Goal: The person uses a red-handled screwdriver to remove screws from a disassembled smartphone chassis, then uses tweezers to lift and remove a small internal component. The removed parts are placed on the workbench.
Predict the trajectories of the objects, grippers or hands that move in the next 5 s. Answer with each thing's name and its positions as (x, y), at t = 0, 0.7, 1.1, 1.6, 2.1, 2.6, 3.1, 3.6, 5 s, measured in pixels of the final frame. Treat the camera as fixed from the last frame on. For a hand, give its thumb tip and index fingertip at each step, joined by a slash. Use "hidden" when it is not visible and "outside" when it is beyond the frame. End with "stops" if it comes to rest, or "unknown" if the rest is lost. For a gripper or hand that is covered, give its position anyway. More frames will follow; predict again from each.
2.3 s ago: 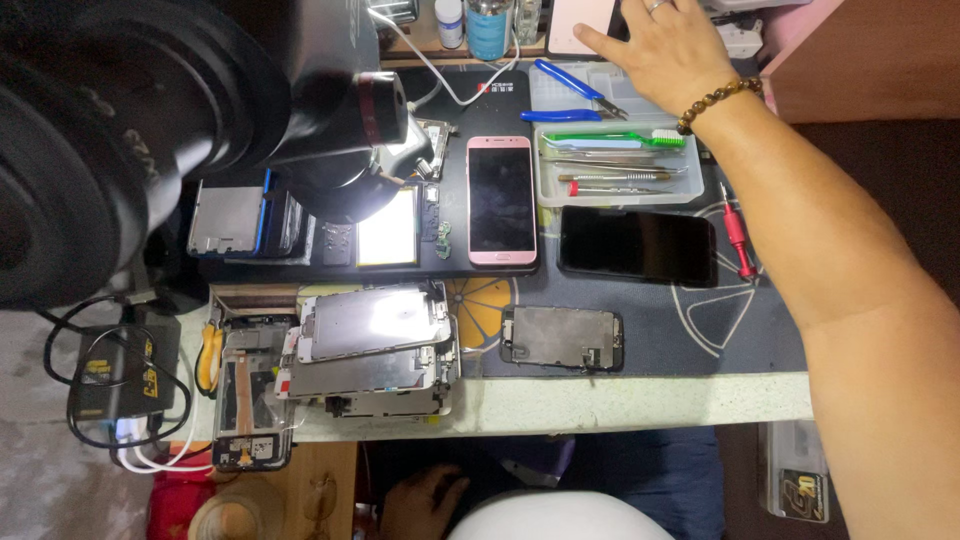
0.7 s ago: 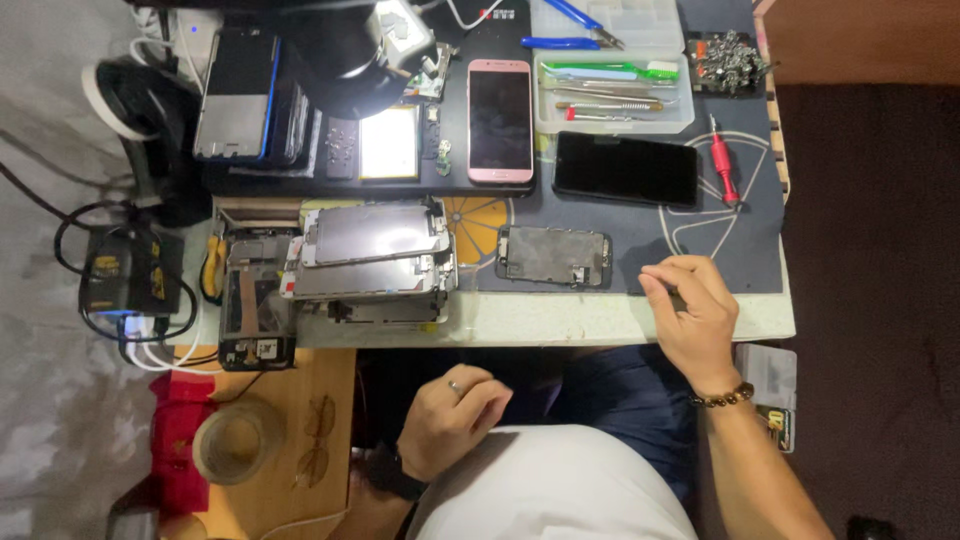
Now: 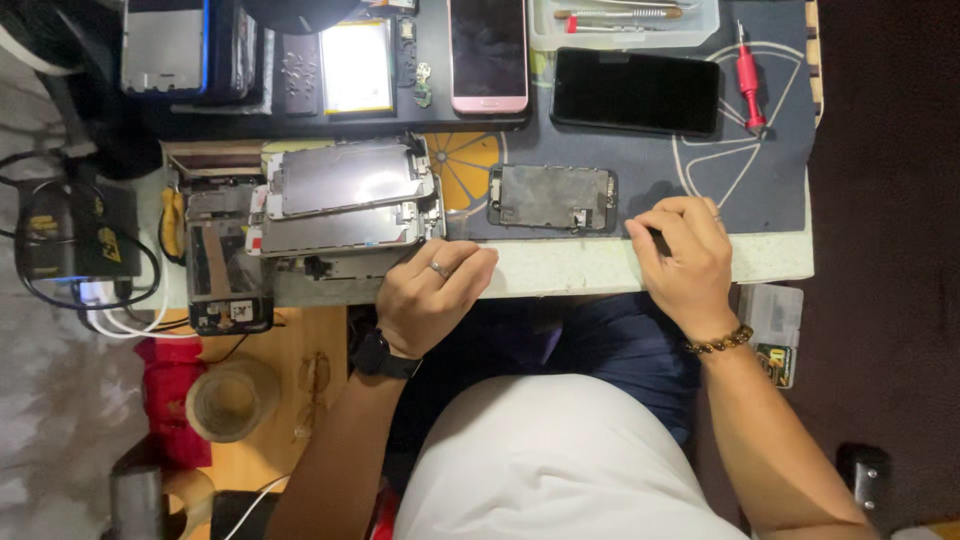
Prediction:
black-framed phone screen assembly with metal backplate: (552, 198) (544, 203) (542, 198) (544, 200) (544, 200) (525, 194) (530, 194) (534, 217) (529, 244)
red-handled screwdriver: (747, 78) (747, 78) (747, 78) (747, 78) (760, 78) (625, 191) (606, 178) (625, 220) (542, 152)
left hand: (486, 256)/(486, 252) (496, 254)/(487, 248) (500, 267)/(510, 254) (523, 255)/(518, 238) (524, 256)/(521, 236) (508, 255)/(503, 236) (515, 256)/(507, 233) (523, 265)/(512, 223) (541, 308)/(510, 246)
right hand: (633, 222)/(643, 220) (579, 242)/(590, 187) (578, 237)/(591, 186) (765, 97)/(768, 92) (759, 93)/(778, 74) (632, 202)/(635, 177) (592, 188)/(623, 152) (620, 223)/(642, 200) (533, 173)/(539, 107)

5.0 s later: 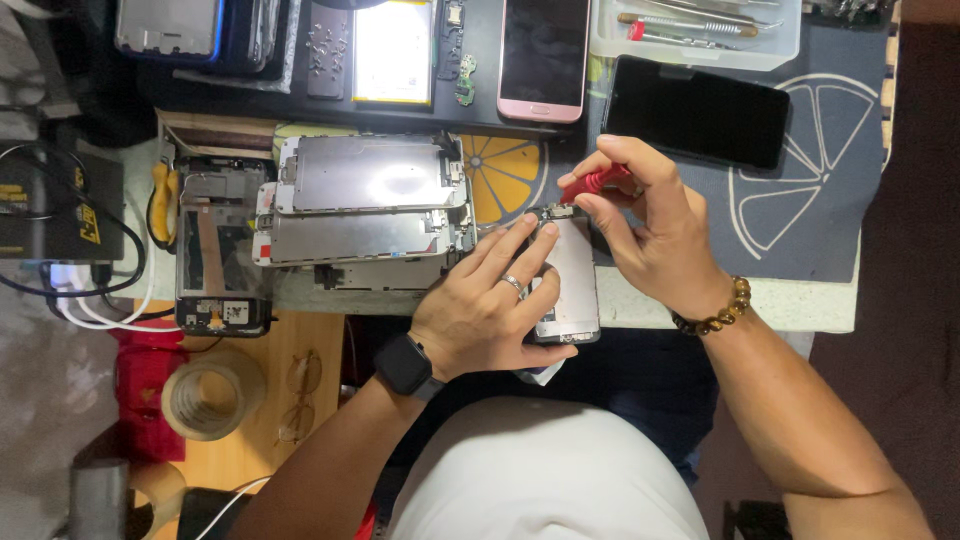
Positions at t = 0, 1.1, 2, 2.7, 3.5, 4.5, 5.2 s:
red-handled screwdriver: (594, 183) (563, 205) (601, 207) stops
silver precision screwdriver with red cap: (678, 39) (678, 39) (678, 39) (648, 34) hidden (609, 177) (652, 201)
left hand: (571, 344)/(543, 275) (570, 344)/(542, 273) (574, 345)/(550, 270) (566, 339)/(543, 270) (571, 344)/(548, 270) (576, 340)/(551, 266) (572, 240)/(582, 223)
right hand: (580, 203)/(604, 138) (561, 214)/(551, 187) (602, 219)/(619, 212) (656, 23)/(661, 18) unknown

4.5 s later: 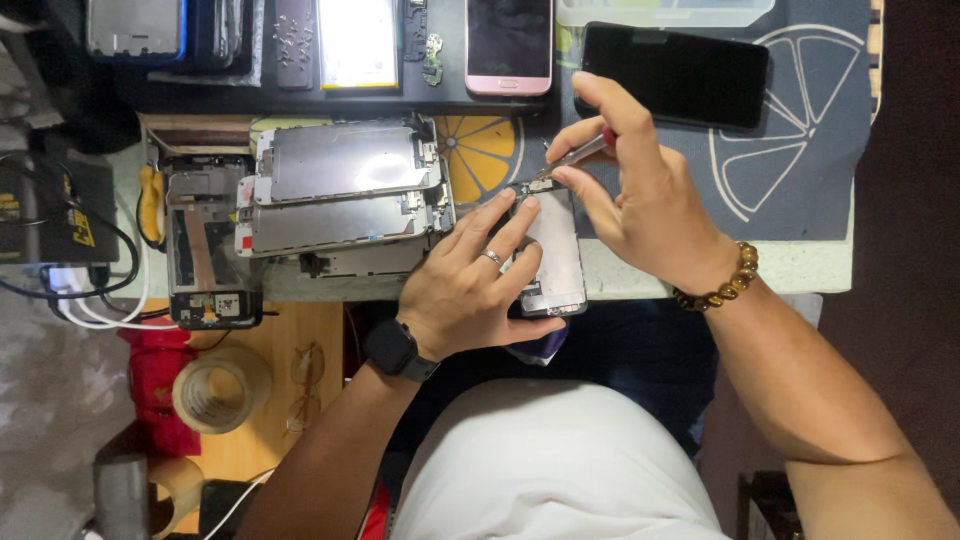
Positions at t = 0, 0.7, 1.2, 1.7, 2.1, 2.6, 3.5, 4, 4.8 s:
silver precision screwdriver with red cap: (578, 154) (628, 178) (686, 182) (683, 190) (648, 172) (565, 159) (562, 158) (560, 157) hidden
left hand: (559, 320)/(530, 247) (544, 220)/(551, 201) (597, 65)/(605, 60) outside (576, 290)/(549, 242) (567, 311)/(538, 253) (566, 311)/(537, 256) (567, 311)/(541, 256) (561, 305)/(540, 256)
right hand: (559, 171)/(588, 79) (600, 187)/(652, 118) (675, 174)/(732, 135) (667, 184)/(727, 141) (620, 180)/(698, 120) (550, 168)/(572, 96) (527, 189)/(515, 139) (531, 172)/(547, 112) (521, 180)/(508, 144)

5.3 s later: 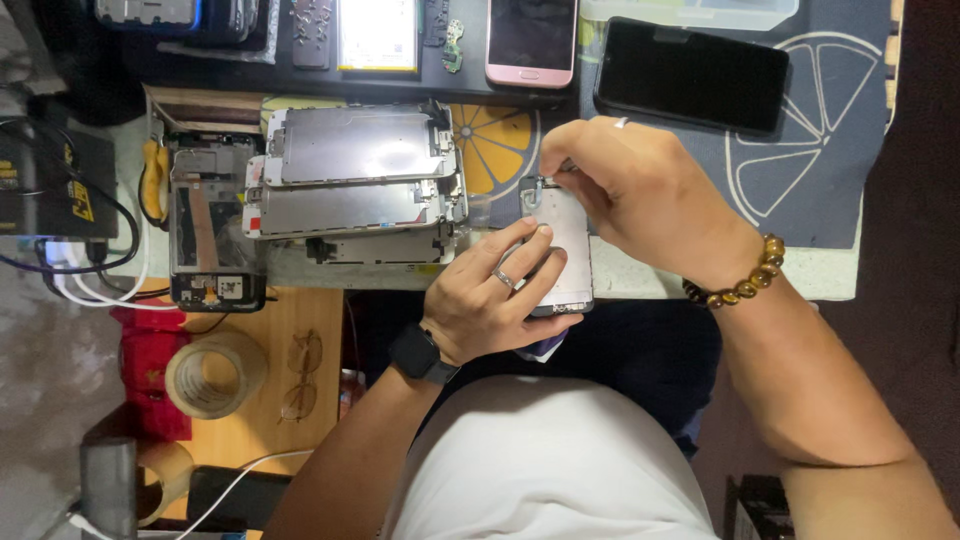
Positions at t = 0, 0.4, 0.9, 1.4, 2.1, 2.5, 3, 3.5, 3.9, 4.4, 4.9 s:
silver precision screwdriver with red cap: hidden (566, 155) (567, 155) (569, 154) (572, 158) (581, 161) (632, 171) (612, 168) (612, 173) (599, 180) (601, 176)
left hand: (577, 307)/(558, 251) (575, 307)/(556, 251) (576, 308)/(557, 252) (577, 309)/(558, 251) (578, 306)/(559, 247) (578, 302)/(554, 249) (520, 218)/(526, 204) (550, 223)/(535, 208) (549, 220)/(533, 211) (547, 219)/(528, 214) (545, 215)/(525, 212)
right hand: (557, 175)/(552, 156) (553, 166)/(560, 144) (559, 170)/(547, 138) (558, 170)/(557, 120) (558, 165)/(566, 122) (570, 170)/(581, 124) (624, 174)/(669, 150) (599, 170)/(640, 146) (590, 169)/(630, 154) (580, 180)/(616, 168) (585, 177)/(621, 166)

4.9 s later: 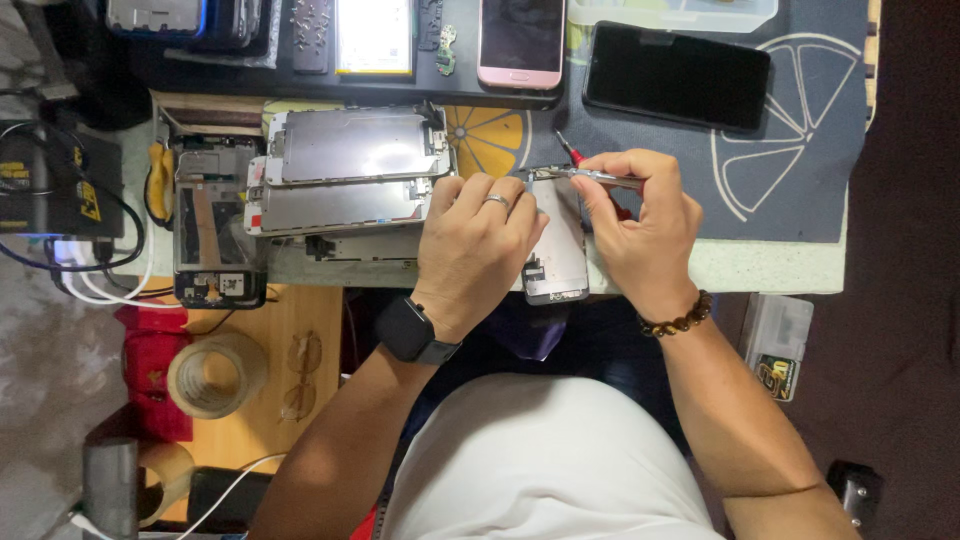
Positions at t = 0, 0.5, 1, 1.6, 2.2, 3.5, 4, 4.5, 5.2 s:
silver precision screwdriver with red cap: (597, 175) (610, 163) (599, 159) (592, 157) (569, 152) (569, 157) (575, 156) (631, 160) (630, 178)
left hand: (542, 214)/(523, 211) (556, 231)/(542, 198) (557, 234)/(542, 196) (555, 237)/(541, 197) (554, 236)/(541, 202) (554, 238)/(541, 199) (555, 235)/(541, 198) (554, 231)/(540, 196) (522, 201)/(528, 201)
right hand: (581, 176)/(616, 165) (603, 166)/(634, 143) (585, 166)/(602, 141) (579, 167)/(593, 144) (558, 164)/(571, 130) (563, 163)/(567, 125) (568, 165)/(571, 132) (609, 161)/(649, 138) (616, 180)/(659, 154)

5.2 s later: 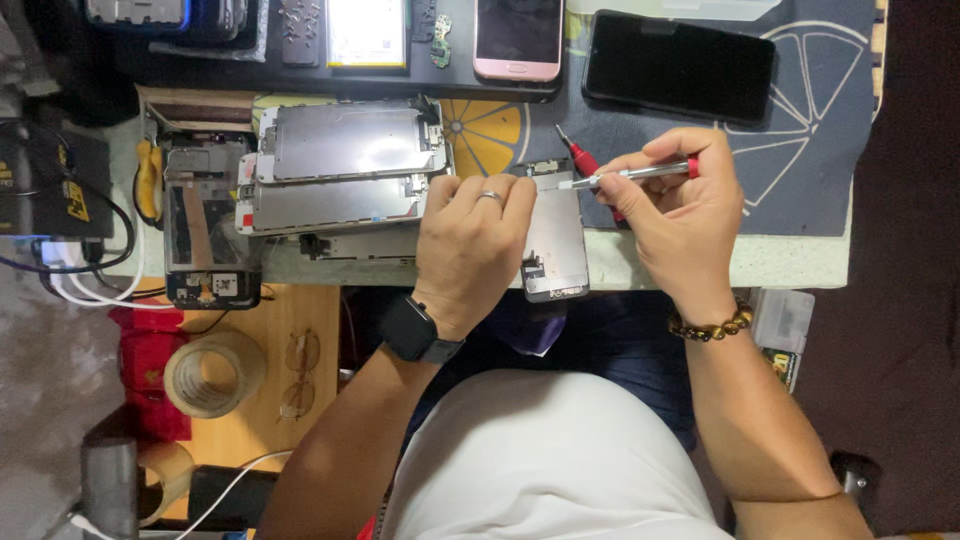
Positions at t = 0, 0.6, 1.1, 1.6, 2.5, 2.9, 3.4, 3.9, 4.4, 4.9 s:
silver precision screwdriver with red cap: (624, 175) (626, 180) (628, 178) (587, 172) (602, 159) (605, 160) (610, 169) (590, 176) (567, 170) (544, 163)
left hand: (515, 200)/(520, 200) (509, 157)/(507, 159) (487, 184)/(493, 176) (553, 249)/(537, 213) (553, 246)/(536, 217) (544, 233)/(533, 212) (509, 184)/(511, 185) (495, 160)/(497, 163) (539, 239)/(532, 216) (533, 237)/(529, 219)
right hand: (610, 178)/(654, 151) (612, 184)/(654, 164) (607, 181)/(648, 162) (570, 181)/(595, 153) (583, 160)/(620, 139) (587, 162)/(626, 147) (592, 175)/(638, 153) (575, 181)/(606, 156) (545, 183)/(556, 156) (550, 171)/(558, 152)

